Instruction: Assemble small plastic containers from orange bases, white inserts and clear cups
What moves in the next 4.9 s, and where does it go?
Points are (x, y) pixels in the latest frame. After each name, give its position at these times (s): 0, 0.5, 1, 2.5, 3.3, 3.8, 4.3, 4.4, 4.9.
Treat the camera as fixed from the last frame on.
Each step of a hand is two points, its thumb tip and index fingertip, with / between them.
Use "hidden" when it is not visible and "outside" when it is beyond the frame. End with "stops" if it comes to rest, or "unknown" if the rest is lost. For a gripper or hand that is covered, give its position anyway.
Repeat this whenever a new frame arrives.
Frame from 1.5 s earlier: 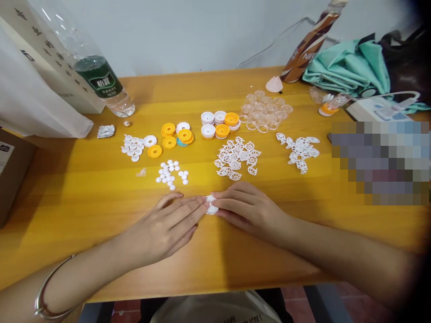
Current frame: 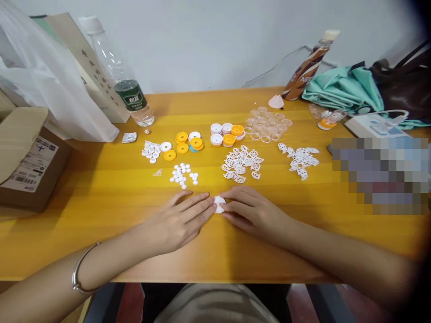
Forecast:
white round plastic base: (220, 205) (218, 208) (217, 210) (218, 216) (217, 221) stops
small white plastic button: hidden hidden (179, 177) (214, 210) hidden hidden hidden hidden hidden
small white plastic button: hidden hidden hidden hidden hidden (200, 185) (223, 208) (225, 210) (221, 223)
left hand: (201, 224)/(217, 208) (179, 179)/(185, 175) (179, 180)/(181, 182) (204, 196)/(206, 197) (185, 176)/(189, 175) (200, 184)/(200, 183) (217, 208)/(218, 199) (215, 219)/(219, 202) (215, 229)/(220, 215)
right hand: (226, 213)/(224, 212) (223, 216)/(220, 209) (223, 218)/(219, 209) (221, 224)/(218, 214) (223, 224)/(221, 217) (227, 213)/(228, 207) (226, 213)/(225, 209) (227, 215)/(226, 211) (225, 227)/(223, 224)

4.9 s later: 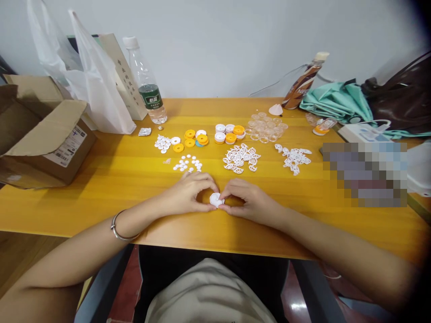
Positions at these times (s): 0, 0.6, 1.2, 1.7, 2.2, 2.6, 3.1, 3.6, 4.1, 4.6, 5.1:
white round plastic base: (216, 199) (217, 199) (217, 199) (216, 197) (220, 187) (221, 187) (223, 185) stops
orange round plastic cap: (231, 137) (231, 137) (231, 137) (231, 137) (231, 137) (231, 137) (231, 137) (231, 137) (232, 137) (211, 171) (217, 179)
left hand: (214, 207)/(219, 196) (214, 206)/(220, 195) (215, 206)/(219, 195) (213, 203)/(220, 192) (216, 193)/(223, 180) (218, 195)/(221, 182) (202, 138)/(200, 134) (228, 141)/(226, 130) (233, 139)/(234, 128) (207, 178)/(213, 165) (215, 186)/(221, 172)
right hand: (223, 205)/(222, 203) (221, 207)/(221, 204) (226, 212)/(220, 207) (226, 201)/(224, 196) (227, 193)/(226, 180) (226, 197)/(220, 182) (226, 195)/(222, 179) (226, 194)/(222, 179) (227, 194)/(223, 180) (228, 192)/(220, 175) (227, 192)/(219, 174)

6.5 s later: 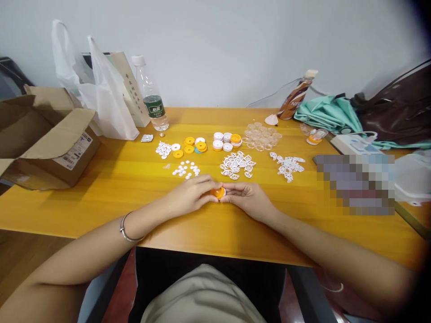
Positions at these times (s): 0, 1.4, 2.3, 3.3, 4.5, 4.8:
white openwork leaf insert: hidden hidden hidden (216, 169) (218, 181) (219, 184)
white openwork leaf insert: hidden hidden (273, 157) (235, 169) (229, 176) (225, 183)
left hand: (217, 198)/(222, 190) (219, 208)/(228, 198) (218, 210)/(226, 192) (213, 177)/(209, 174) (212, 187)/(214, 185) (214, 190)/(217, 188)
right hand: (220, 200)/(214, 188) (221, 201)/(225, 189) (271, 155)/(273, 158) (239, 175)/(237, 169) (230, 180)/(227, 171) (224, 187)/(222, 179)

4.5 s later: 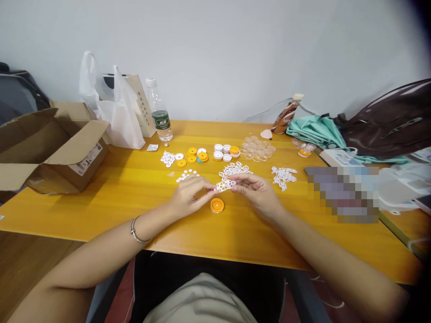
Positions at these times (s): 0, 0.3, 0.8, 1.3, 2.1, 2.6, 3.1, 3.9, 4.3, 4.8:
white openwork leaf insert: (229, 184) (226, 190) (227, 192) (227, 189) (242, 183) (234, 186) (230, 186) (226, 187) hidden hidden
left hand: (215, 193)/(216, 191) (216, 196)/(218, 194) (217, 198)/(216, 196) (221, 190)/(218, 197) (217, 188)/(215, 188) (220, 192)/(217, 192) (220, 192)/(216, 192) (220, 194)/(216, 193) (216, 186)/(214, 183) (214, 182)/(209, 182)
right hand: (231, 187)/(228, 179) (225, 193)/(223, 186) (225, 197)/(229, 191) (226, 194)/(224, 182) (242, 181)/(244, 180) (235, 192)/(234, 183) (232, 190)/(228, 182) (225, 194)/(223, 184) (225, 193)/(215, 182) (218, 183)/(217, 177)

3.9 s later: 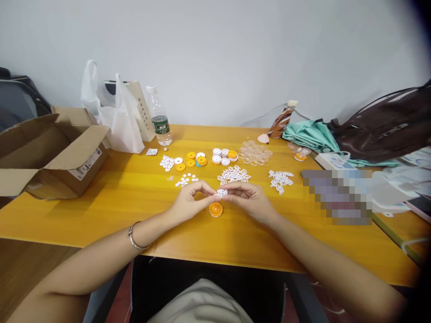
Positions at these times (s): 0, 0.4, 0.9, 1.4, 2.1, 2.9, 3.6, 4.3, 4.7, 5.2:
white openwork leaf insert: (222, 193) (220, 192) (214, 186) (215, 193) (215, 205) stops
left hand: (218, 198)/(214, 198) (215, 190)/(213, 188) (212, 187)/(208, 187) (216, 194)/(216, 188) (216, 207)/(217, 203) (215, 207)/(215, 204) (214, 208)/(217, 204) (214, 208)/(217, 200) (214, 211)/(216, 198) (214, 211)/(216, 196)
right hand: (224, 198)/(221, 189) (223, 197)/(214, 187) (216, 188)/(215, 182) (216, 194)/(224, 182) (215, 222)/(217, 204) (213, 217)/(219, 205) (234, 198)/(230, 186) (266, 156)/(265, 151) (274, 155)/(274, 150) (270, 160)/(267, 156)

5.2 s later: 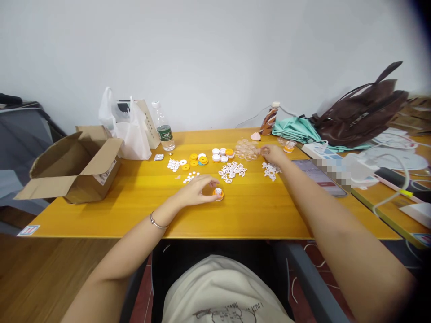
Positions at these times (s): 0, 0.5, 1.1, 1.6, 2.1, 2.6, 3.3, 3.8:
clear plastic cup: (261, 152) (229, 167) (215, 180) (214, 179) (220, 188) (219, 187) stops
left hand: (219, 197)/(219, 185) (216, 185)/(217, 167) (217, 184)/(218, 178) (214, 185)/(216, 174) (217, 194)/(219, 180) (218, 191)/(220, 180) (218, 189)/(217, 181) (217, 187)/(222, 178)
right hand: (263, 154)/(260, 151) (226, 171)/(225, 164) (220, 206)/(221, 193) (220, 203)/(215, 195) (220, 205)/(218, 202) (219, 202)/(215, 199) (217, 201)/(216, 200) unknown

